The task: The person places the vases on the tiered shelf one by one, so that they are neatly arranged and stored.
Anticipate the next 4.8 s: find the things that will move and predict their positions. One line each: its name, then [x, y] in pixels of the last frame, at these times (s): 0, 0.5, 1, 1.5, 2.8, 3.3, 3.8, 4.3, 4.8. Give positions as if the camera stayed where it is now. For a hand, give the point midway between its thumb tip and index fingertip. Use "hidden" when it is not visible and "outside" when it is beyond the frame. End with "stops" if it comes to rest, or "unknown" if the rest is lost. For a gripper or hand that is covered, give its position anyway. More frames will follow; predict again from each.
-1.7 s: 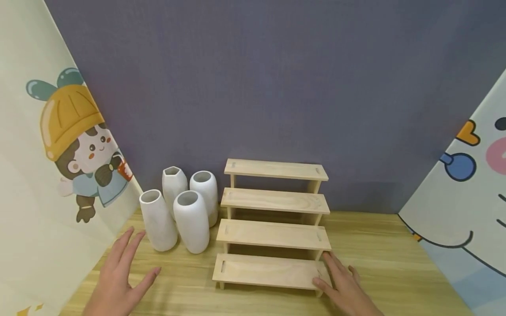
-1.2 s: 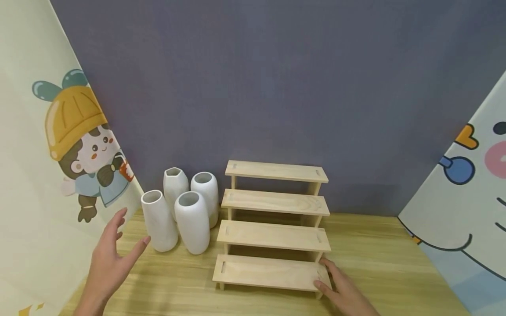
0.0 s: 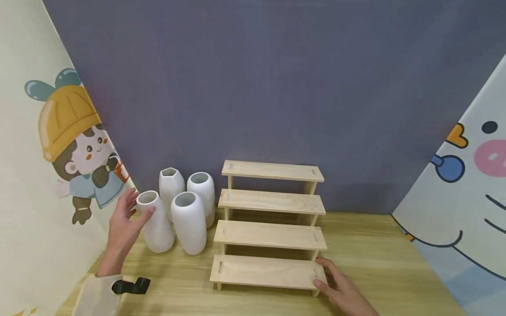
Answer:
tapered white vase: [156, 222] [156, 222] [156, 222] [156, 222] [152, 223] [146, 228] [139, 235] [133, 243] [130, 251]
left hand: [142, 197] [143, 198] [147, 199] [150, 198] [148, 202] [140, 205] [132, 211] [127, 219] [123, 226]

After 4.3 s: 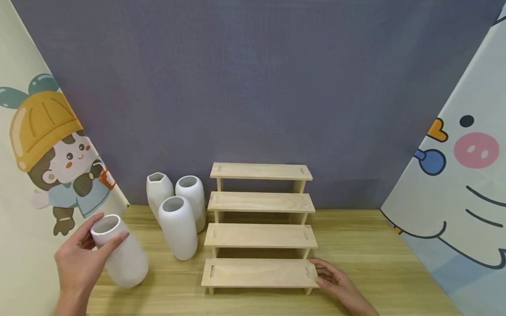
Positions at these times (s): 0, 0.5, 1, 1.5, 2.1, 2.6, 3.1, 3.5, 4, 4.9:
tapered white vase: [119, 251] [115, 260] [121, 268] [130, 275] [162, 277] [184, 273] [196, 268] [210, 264] [224, 258] [252, 251]
left hand: [112, 226] [108, 235] [112, 243] [123, 251] [159, 254] [182, 249] [195, 244] [211, 239] [227, 234] [258, 225]

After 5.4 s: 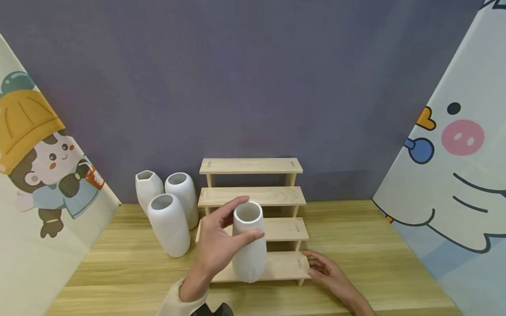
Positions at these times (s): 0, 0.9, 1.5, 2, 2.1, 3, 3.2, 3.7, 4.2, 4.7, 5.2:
tapered white vase: [249, 242] [270, 242] [279, 241] [285, 240] [286, 240] [292, 241] [292, 241] stops
left hand: [257, 216] [283, 218] [293, 218] [299, 218] [301, 218] [310, 220] [310, 221] [305, 219] [304, 219] [295, 217] [254, 212]

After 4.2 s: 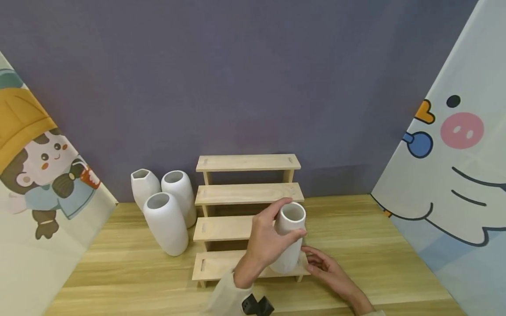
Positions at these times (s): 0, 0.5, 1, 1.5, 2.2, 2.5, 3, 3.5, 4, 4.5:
left hand: [303, 217] [293, 215] [251, 211] [221, 207] [174, 203] [155, 200] [152, 198] [159, 201] [163, 202] [165, 203]

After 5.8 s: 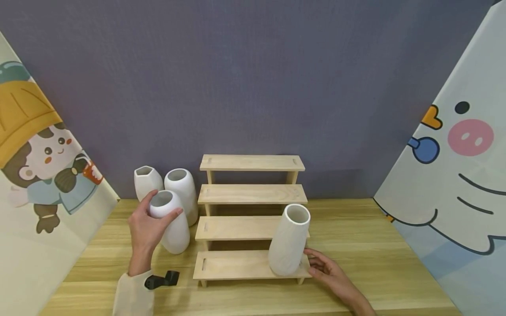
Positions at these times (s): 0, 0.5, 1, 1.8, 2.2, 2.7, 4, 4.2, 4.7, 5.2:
tall rounded white vase: [170, 222] [167, 224] [166, 229] [160, 239] [158, 244] [157, 247] [187, 242] [195, 239] [213, 236] [227, 228]
left hand: [168, 202] [164, 204] [164, 207] [157, 217] [155, 222] [155, 224] [188, 219] [196, 217] [217, 212] [234, 203]

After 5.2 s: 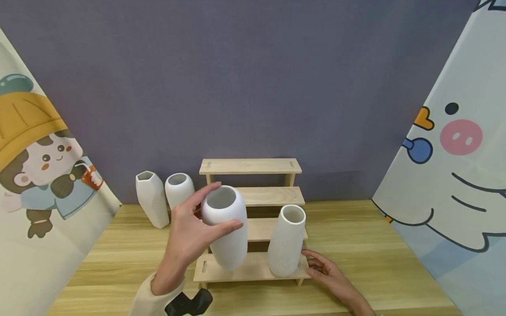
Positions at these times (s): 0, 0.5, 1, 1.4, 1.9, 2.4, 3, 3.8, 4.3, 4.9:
tall rounded white vase: [225, 228] [238, 219] [248, 211] [253, 206] [258, 202] [262, 201] stops
left hand: [232, 204] [244, 194] [253, 185] [259, 180] [265, 178] [270, 176] [274, 175] [273, 173] [261, 168] [230, 172]

